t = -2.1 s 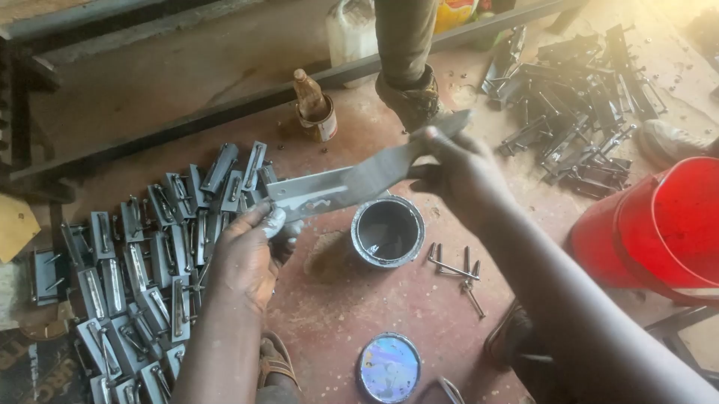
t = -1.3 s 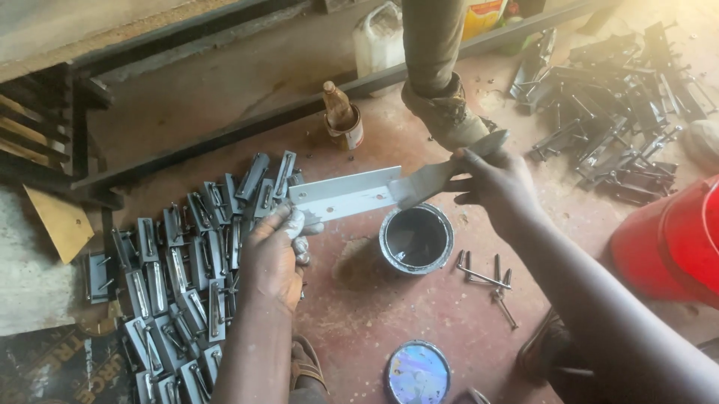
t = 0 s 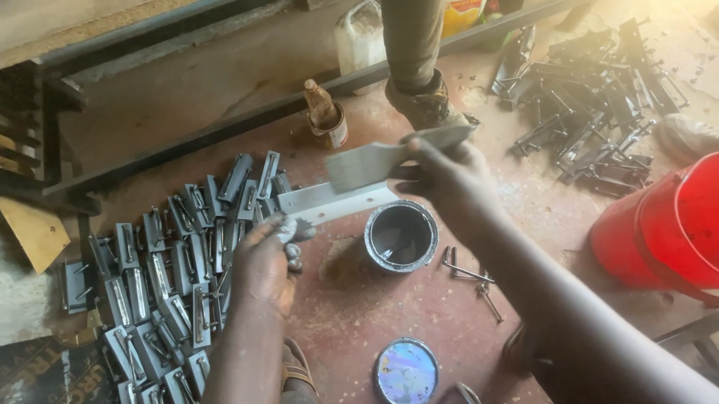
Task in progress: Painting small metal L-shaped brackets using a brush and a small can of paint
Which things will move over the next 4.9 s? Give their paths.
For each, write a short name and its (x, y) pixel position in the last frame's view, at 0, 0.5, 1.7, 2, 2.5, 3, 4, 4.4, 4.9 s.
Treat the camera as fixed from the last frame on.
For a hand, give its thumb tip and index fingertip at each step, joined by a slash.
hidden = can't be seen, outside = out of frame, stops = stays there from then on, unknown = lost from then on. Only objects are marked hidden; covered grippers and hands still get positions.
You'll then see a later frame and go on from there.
grey L-shaped metal bracket: (336, 202) (331, 199) (334, 200) (342, 207) (349, 201) (332, 198) (351, 220) (382, 260) (369, 246)
paint-covered flat brush: (398, 155) (430, 156) (453, 148) (401, 174) (403, 142) (438, 151) (361, 244) (384, 219) (410, 198)
left hand: (289, 222)/(286, 213) (288, 221)/(286, 215) (293, 227)/(295, 219) (304, 225)/(301, 220) (307, 223)/(310, 218) (295, 227)/(293, 221) (339, 239)/(337, 240) (346, 244)/(341, 225) (339, 249)/(344, 244)
right hand: (411, 141)/(409, 144) (435, 142)/(437, 141) (448, 133)/(444, 132) (385, 156)/(378, 166) (431, 113)/(411, 127) (445, 112)/(432, 127) (352, 250)/(353, 243) (371, 239)/(373, 238) (385, 183)/(388, 182)

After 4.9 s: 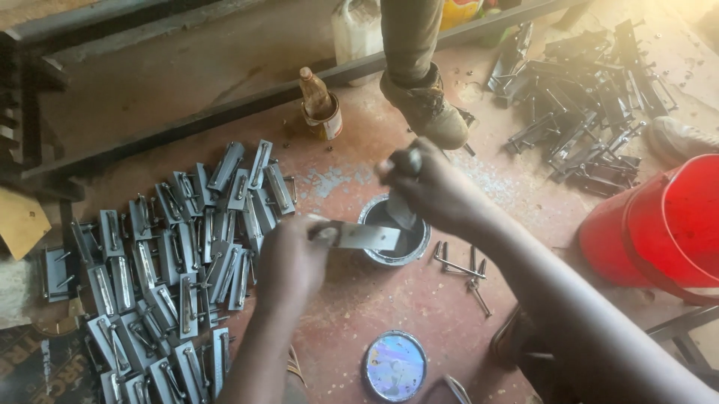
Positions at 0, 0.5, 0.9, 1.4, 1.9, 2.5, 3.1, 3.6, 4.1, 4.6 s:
grey L-shaped metal bracket: (362, 237) (329, 213) (314, 197) (323, 185) (323, 190) (344, 196) (349, 200) (354, 203) (346, 191) (358, 219)
paint-covered flat brush: (404, 189) (371, 185) (441, 133) (369, 180) (465, 128) (486, 239) (479, 292) (456, 275) (489, 246) (489, 210)
U-shaped double bolt: (458, 270) (458, 270) (458, 270) (458, 270) (458, 270) (458, 270) (458, 270) (454, 262) (457, 235) (418, 200)
U-shaped double bolt: (460, 267) (460, 267) (460, 267) (460, 267) (460, 267) (460, 267) (444, 264) (404, 317) stops
left hand: (331, 239)/(336, 234) (293, 221)/(297, 216) (267, 202)/(265, 206) (281, 214)/(275, 222) (281, 214)/(280, 211) (317, 210)/(320, 204) (327, 213)/(332, 205) (326, 214)/(335, 214) (312, 204)/(318, 198) (323, 221)/(331, 212)
right hand: (380, 172)/(383, 173) (367, 171)/(376, 183) (438, 120)/(441, 129) (375, 173)/(369, 166) (481, 101)/(468, 114) (469, 222)/(474, 225) (462, 274)/(459, 279) (463, 265)/(461, 279) (464, 234)/(463, 231) (449, 194)/(446, 189)

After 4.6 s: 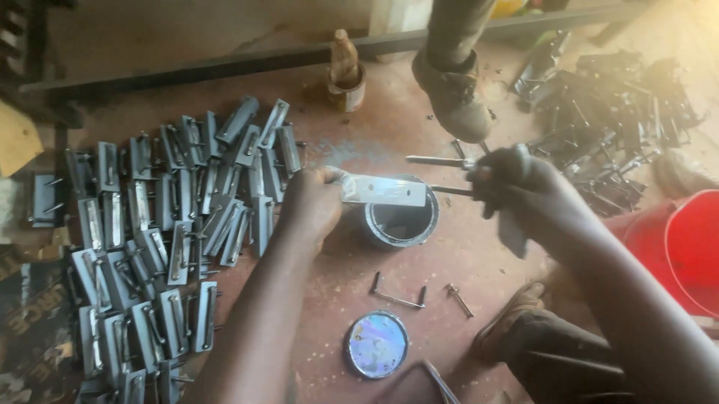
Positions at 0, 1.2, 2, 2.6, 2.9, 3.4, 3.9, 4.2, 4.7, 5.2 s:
grey L-shaped metal bracket: (380, 191) (384, 187) (419, 249) (403, 193) (406, 178) (393, 180) (342, 240) (344, 258) (338, 257) (345, 216)
paint-covered flat brush: (516, 202) (456, 190) (433, 214) (451, 233) (436, 236) (424, 241) (467, 194) (406, 209) (397, 222) (422, 193)
U-shaped double bolt: (455, 177) (402, 190) (407, 199) (411, 204) (407, 222) hidden hidden hidden hidden hidden
left hand: (346, 186)/(353, 179) (350, 187)/(355, 174) (408, 221)/(424, 223) (373, 213)/(368, 232) (407, 173)/(395, 204) (411, 186)/(397, 212) (345, 233)/(300, 239) (355, 243)/(318, 253) (355, 238)/(315, 253) (342, 223)/(303, 228)
right hand: (479, 180)/(474, 176) (438, 192)/(431, 198) (422, 215)/(412, 206) (426, 207)/(418, 211) (415, 204)/(409, 203) (398, 215)/(393, 217) (460, 160)/(451, 193) (399, 204)/(392, 197) (397, 224)/(392, 215) (428, 189)/(420, 198)

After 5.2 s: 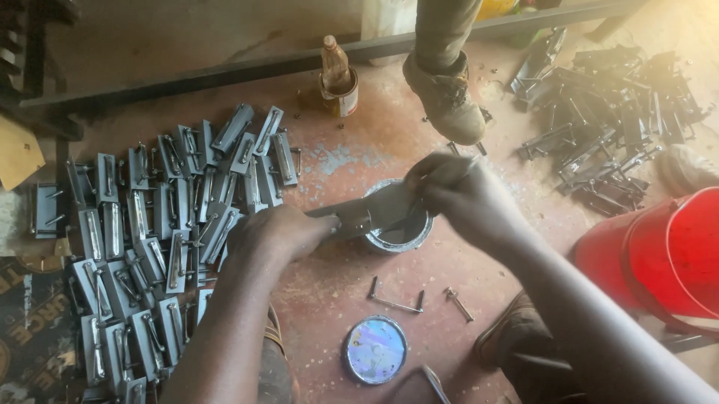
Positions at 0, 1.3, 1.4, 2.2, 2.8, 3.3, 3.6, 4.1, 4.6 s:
grey L-shaped metal bracket: (335, 221) (316, 136) (309, 135) (284, 190) (301, 195) (336, 186) (333, 174) (313, 161) (305, 150)
paint-covered flat brush: (410, 196) (437, 160) (428, 176) (399, 203) (427, 192) (397, 262) (423, 301) (426, 311) (394, 262)
U-shaped double bolt: hidden (323, 122) (318, 121) (283, 169) (296, 176) (309, 192) (317, 203) (304, 196) (295, 188)
U-shaped double bolt: (395, 304) (395, 304) (395, 304) (395, 304) (395, 304) (395, 304) (382, 301) (382, 302) (361, 265)
left hand: (331, 228)/(295, 234) (340, 178)/(274, 109) (337, 176)/(269, 106) (305, 203)/(240, 184) (313, 206)/(256, 192) (331, 177)/(328, 219) (321, 159)/(346, 216) (301, 153)/(330, 210) (290, 145)/(322, 199)
right hand: (415, 193)/(409, 201) (456, 140)/(456, 158) (445, 159)/(449, 173) (392, 191)/(397, 203) (416, 177)/(414, 189) (395, 271)/(394, 261) (394, 297)/(397, 301) (374, 309)/(397, 310) (387, 271)/(387, 270)

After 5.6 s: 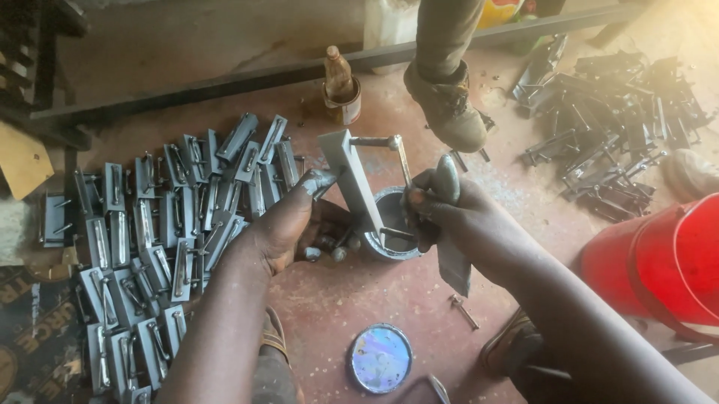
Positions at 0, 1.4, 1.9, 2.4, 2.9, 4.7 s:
grey L-shaped metal bracket: (354, 185) (354, 190) (360, 187) (367, 193) (378, 205) hidden
paint-covered flat brush: (451, 224) (435, 232) (425, 233) (434, 230) (432, 235) hidden
U-shaped double bolt: (331, 213) hidden hidden hidden (352, 178) hidden
U-shaped double bolt: (402, 185) (375, 181) (358, 186) (356, 187) (361, 201) hidden
left hand: (339, 166)/(362, 215) (345, 159)/(363, 215) (353, 156)/(371, 211) (360, 169)/(384, 233) (344, 175)/(359, 228) (362, 181)/(361, 199)
right hand: (413, 199)/(411, 209) (395, 211)/(386, 217) (384, 217)/(377, 214) (381, 189)/(386, 199) (359, 233)/(375, 209) (345, 301)/(343, 302)

